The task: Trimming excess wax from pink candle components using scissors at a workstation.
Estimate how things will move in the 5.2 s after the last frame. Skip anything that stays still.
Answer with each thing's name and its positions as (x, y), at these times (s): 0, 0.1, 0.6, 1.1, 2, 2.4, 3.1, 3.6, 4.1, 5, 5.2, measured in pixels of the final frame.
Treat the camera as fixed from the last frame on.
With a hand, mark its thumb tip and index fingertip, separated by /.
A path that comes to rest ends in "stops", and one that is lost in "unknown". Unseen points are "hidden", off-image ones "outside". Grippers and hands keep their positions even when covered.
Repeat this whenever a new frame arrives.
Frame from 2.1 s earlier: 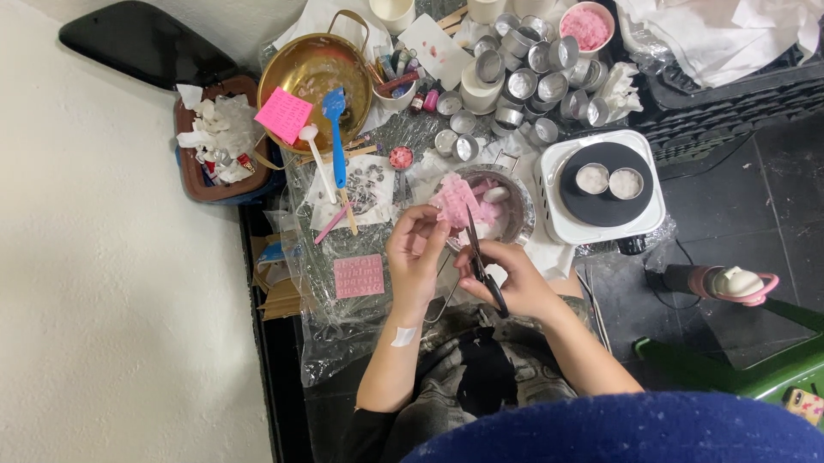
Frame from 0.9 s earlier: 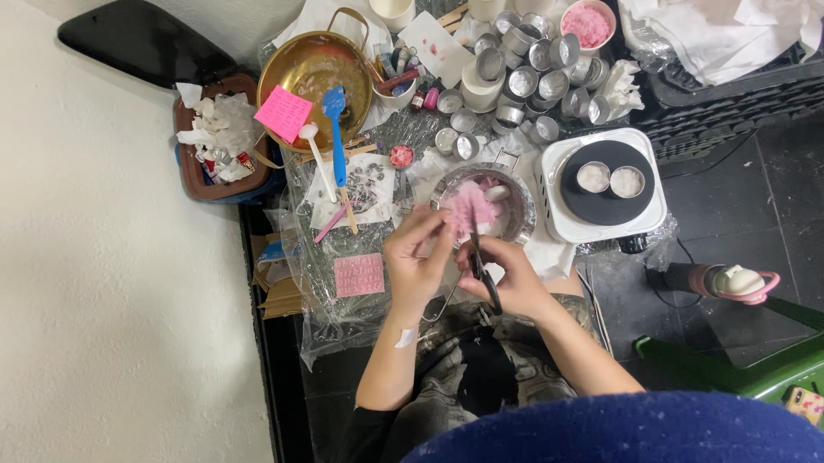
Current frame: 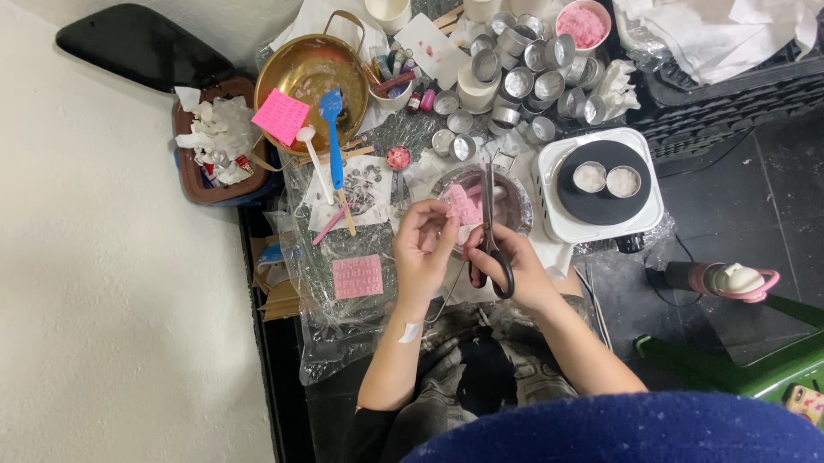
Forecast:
black-handled scissors: (488, 239) (488, 242) (490, 260) (488, 264) (487, 265) (490, 269) (491, 263) (491, 264) (492, 263) (491, 259) (486, 258)
irregular pink wax piece: (461, 206) (462, 206) (458, 204) (460, 199) (463, 210) (473, 216) (471, 220) (477, 224) (477, 226) (468, 211) (466, 203)
left hand: (453, 221)/(446, 208) (457, 222)/(448, 208) (458, 216)/(452, 193) (459, 211)/(455, 194) (453, 219)/(468, 224) (466, 224)/(472, 235) (472, 225)/(470, 223) (471, 226)/(473, 216) (472, 227)/(474, 216) (460, 213)/(460, 200) (459, 205)/(460, 195)
right hand: (470, 256)/(470, 249) (469, 257)/(472, 257) (483, 276)/(475, 276) (479, 288)/(475, 282) (469, 297)/(472, 279) (473, 297)/(471, 272) (470, 290)/(477, 274) (473, 294)/(474, 271) (471, 293)/(482, 281) (473, 291)/(478, 275) (467, 290)/(472, 270)

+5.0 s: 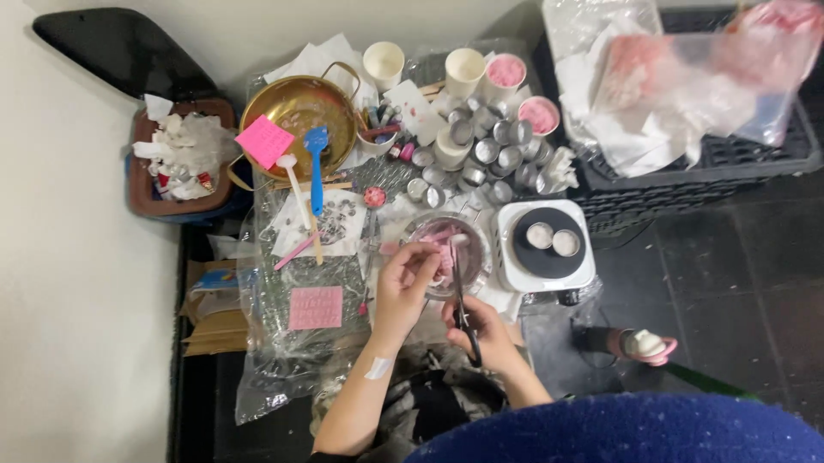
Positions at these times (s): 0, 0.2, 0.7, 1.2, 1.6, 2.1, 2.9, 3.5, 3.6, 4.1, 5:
black-handled scissors: (461, 306) (456, 305) (465, 290) (473, 281) stops
irregular pink wax piece: (443, 260) (442, 253) (453, 238) (455, 232) (451, 231) (456, 231) (456, 227) (456, 228) (455, 227) (457, 228) hidden
left hand: (436, 262)/(436, 249) (435, 255)/(436, 245) (448, 238)/(446, 232) (450, 237)/(448, 219) (444, 234)/(446, 221) (445, 232)/(440, 215) (456, 235)/(445, 222) (455, 239)/(446, 216) (452, 239)/(443, 215) (450, 239)/(438, 206) (388, 169)/(378, 160)
right hand: (443, 337)/(447, 320) (438, 335)/(442, 315) (449, 316)/(450, 301) (451, 305)/(464, 297) (460, 313)/(467, 297) (459, 322)/(466, 303) (462, 313)/(475, 304) (462, 316)/(473, 303) (463, 320)/(472, 305) (462, 318)/(477, 308) (462, 311)/(471, 301)

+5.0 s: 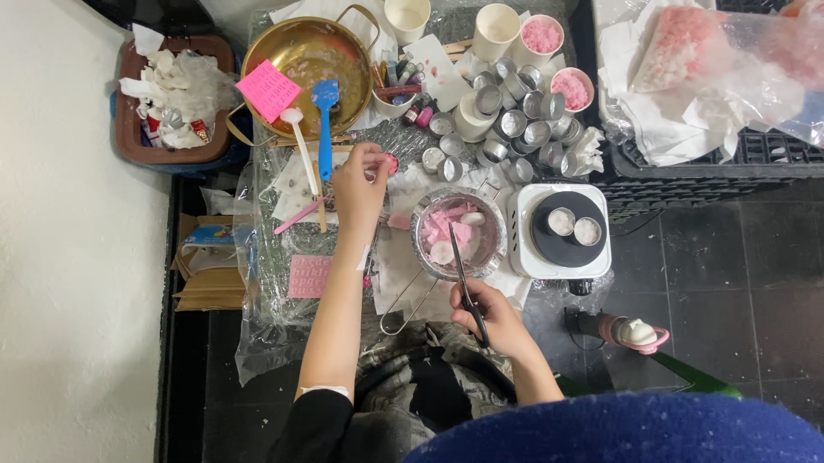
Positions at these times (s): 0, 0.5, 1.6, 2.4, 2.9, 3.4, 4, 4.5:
small pink wax scrap: (400, 221) hidden (399, 220) (452, 223) (459, 231) (461, 237) (454, 234) hidden
left hand: (386, 159)/(377, 148) (422, 194)/(430, 185) (392, 226)/(393, 212) (430, 235)/(438, 219) (437, 237)/(442, 225) stops
right hand: (448, 316)/(456, 306) (447, 315)/(455, 304) (459, 300)/(459, 289) (445, 327)/(446, 308) (444, 326)/(451, 313) (457, 331)/(454, 309) (452, 332)/(453, 306) (452, 316)/(458, 311)

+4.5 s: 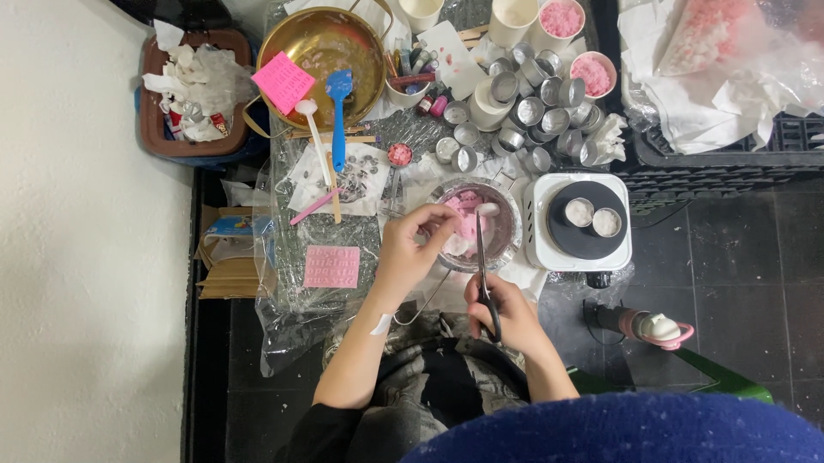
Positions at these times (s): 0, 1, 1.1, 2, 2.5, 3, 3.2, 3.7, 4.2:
black-handled scissors: (484, 284) (499, 272) (500, 271) (491, 269) (513, 247) (518, 239) (518, 239) (521, 239) (491, 285)
pale pink wax alphabet sheet: (332, 266) (332, 266) (333, 268) (342, 256) (442, 248) (457, 255) (457, 254) (460, 255) (448, 248)
left hand: (457, 223)/(457, 218) (357, 287)/(334, 233) (349, 292)/(330, 244) (360, 260)/(336, 238) (440, 250)/(435, 227) (453, 259)/(448, 233) (456, 260)/(449, 237) (457, 260)/(451, 238) (441, 249)/(435, 223)
right hand: (467, 309)/(473, 304) (500, 292)/(475, 267) (492, 285)/(474, 265) (477, 292)/(472, 267) (478, 265)/(491, 245) (484, 258)/(495, 235) (482, 260)/(495, 235) (485, 258)/(495, 236) (472, 311)/(474, 291)

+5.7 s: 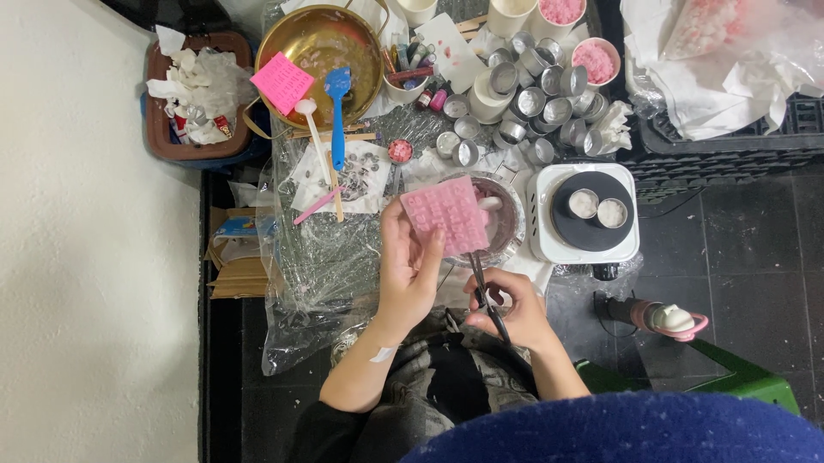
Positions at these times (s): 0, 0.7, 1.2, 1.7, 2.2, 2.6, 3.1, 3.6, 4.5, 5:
black-handled scissors: (482, 288) (486, 282) (482, 281) (497, 301) (508, 298) (507, 297) (506, 287) (516, 268) (496, 281) (489, 282)
pale pink wax alphabet sheet: (445, 219) (454, 223) (453, 225) (433, 212) (445, 225) (451, 227) (451, 216) (458, 189) (456, 219) (458, 222)
left hand: (439, 232)/(416, 193) (450, 240)/(427, 200) (449, 238)/(428, 197) (422, 219)/(393, 164) (438, 231)/(417, 177) (444, 235)/(442, 194) (459, 234)/(432, 179) (466, 203)/(440, 161) (457, 226)/(450, 196) (463, 230)/(455, 202)
right hand: (464, 321)/(470, 293) (461, 306)/(474, 290) (457, 312)/(472, 288) (482, 330)/(489, 298) (491, 324)/(501, 294) (489, 321)/(502, 293) (487, 306)/(504, 281) (496, 295)/(519, 265) (480, 316)/(482, 289) (475, 316)/(473, 295)

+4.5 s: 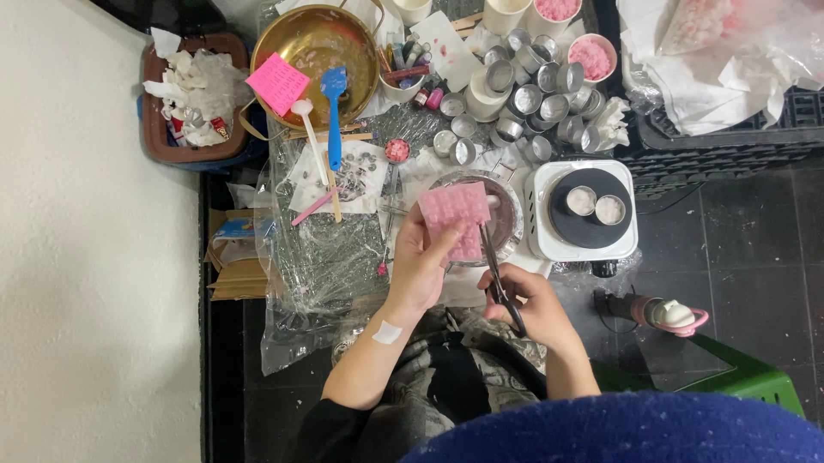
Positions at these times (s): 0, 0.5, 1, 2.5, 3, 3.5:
black-handled scissors: (497, 280) (490, 281) (492, 284) (501, 297) (500, 296) (505, 301)
left hand: (457, 226)/(449, 197) (463, 230)/(454, 202) (465, 231)/(457, 199) (456, 240)/(457, 219) (453, 243)/(454, 217) (453, 248)/(452, 215)
right hand: (481, 316)/(483, 289) (477, 316)/(475, 295) (488, 320)/(475, 297) (517, 339)/(493, 314) (503, 340)/(495, 316) (499, 342)/(502, 317)

